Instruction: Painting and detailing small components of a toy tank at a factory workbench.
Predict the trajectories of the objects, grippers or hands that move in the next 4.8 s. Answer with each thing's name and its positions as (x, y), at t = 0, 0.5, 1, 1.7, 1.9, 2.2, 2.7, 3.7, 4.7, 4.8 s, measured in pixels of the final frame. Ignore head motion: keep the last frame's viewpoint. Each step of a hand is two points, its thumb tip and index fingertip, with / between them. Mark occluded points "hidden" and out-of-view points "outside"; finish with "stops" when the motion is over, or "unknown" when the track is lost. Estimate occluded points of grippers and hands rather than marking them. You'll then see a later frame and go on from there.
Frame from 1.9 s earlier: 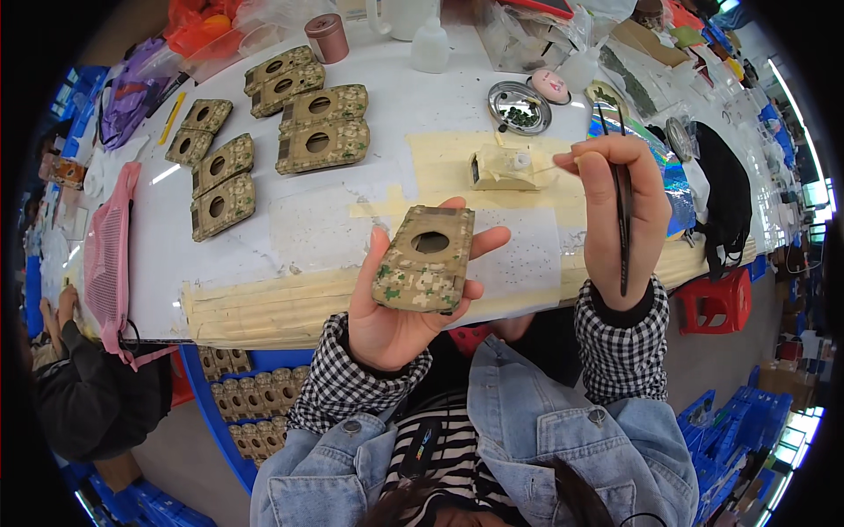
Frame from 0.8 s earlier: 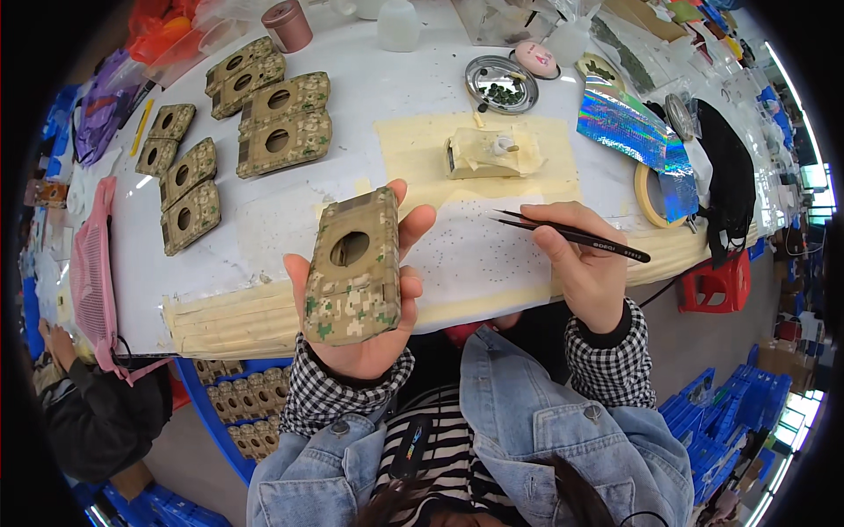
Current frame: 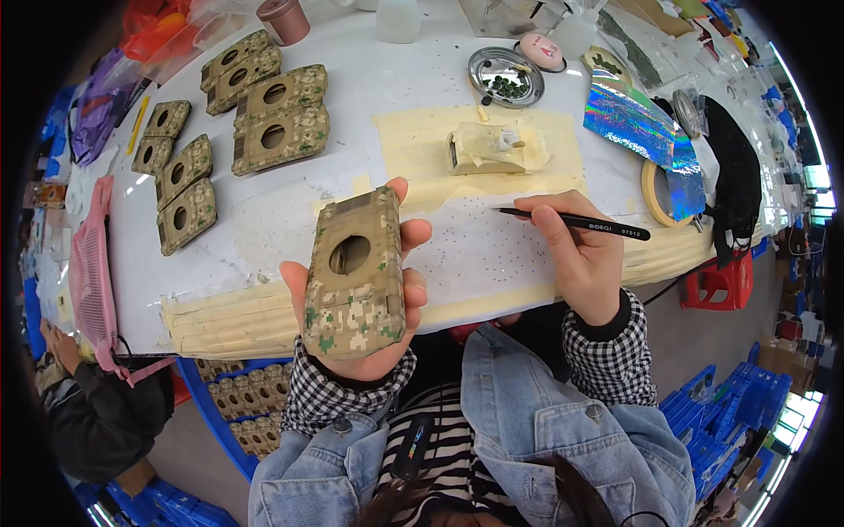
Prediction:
camouflage toy tank hull: (353, 271) (355, 271) (356, 271) (366, 267) (384, 267) (394, 268) (413, 278) (414, 320) (417, 312) (416, 313)
black tweezers: (575, 221) (575, 222) (575, 220) (579, 217) (582, 214) (591, 215) (593, 218) (585, 202) (579, 201) (578, 200)
left hand: (268, 264)/(391, 189) (269, 264)/(393, 189) (271, 262)/(391, 188) (279, 258)/(396, 188) (289, 249)/(404, 186) (303, 239)/(408, 184) (317, 246)/(432, 194) (342, 335)/(448, 209) (344, 322)/(445, 207) (317, 325)/(448, 207)
right hand: (538, 214)/(527, 205) (537, 213)/(526, 205) (539, 212)/(527, 204) (545, 208)/(534, 203) (548, 202)/(535, 198) (561, 205)/(545, 196) (544, 216)/(529, 206) (598, 179)/(533, 198) (589, 180)/(524, 198) (588, 180)/(523, 198)

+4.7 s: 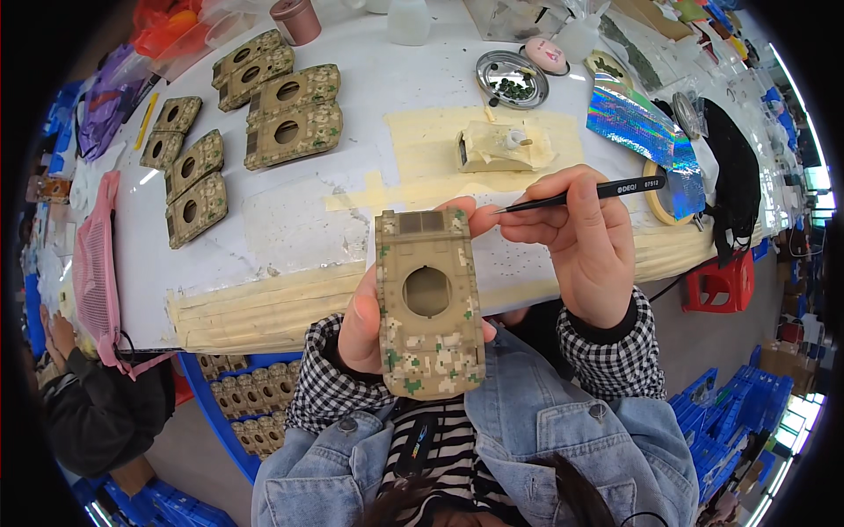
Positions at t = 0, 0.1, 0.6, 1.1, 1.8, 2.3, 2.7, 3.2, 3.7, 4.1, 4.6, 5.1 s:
camouflage toy tank hull: (429, 302) (427, 302) (417, 279) (420, 263) stops
black tweezers: (583, 195) (582, 195) (611, 214) (593, 264) (589, 251) (588, 256) (587, 255) (587, 253) stops
left hand: (360, 306)/(454, 203) (333, 310)/(457, 202) (318, 253)/(446, 194) (340, 224)/(439, 205) (351, 224)/(439, 212) stops
right hand: (592, 175)/(530, 193) (591, 176)/(529, 193) (618, 203)/(558, 203) (534, 286)/(497, 278) (528, 275)/(493, 268) (525, 285)/(490, 268) unknown

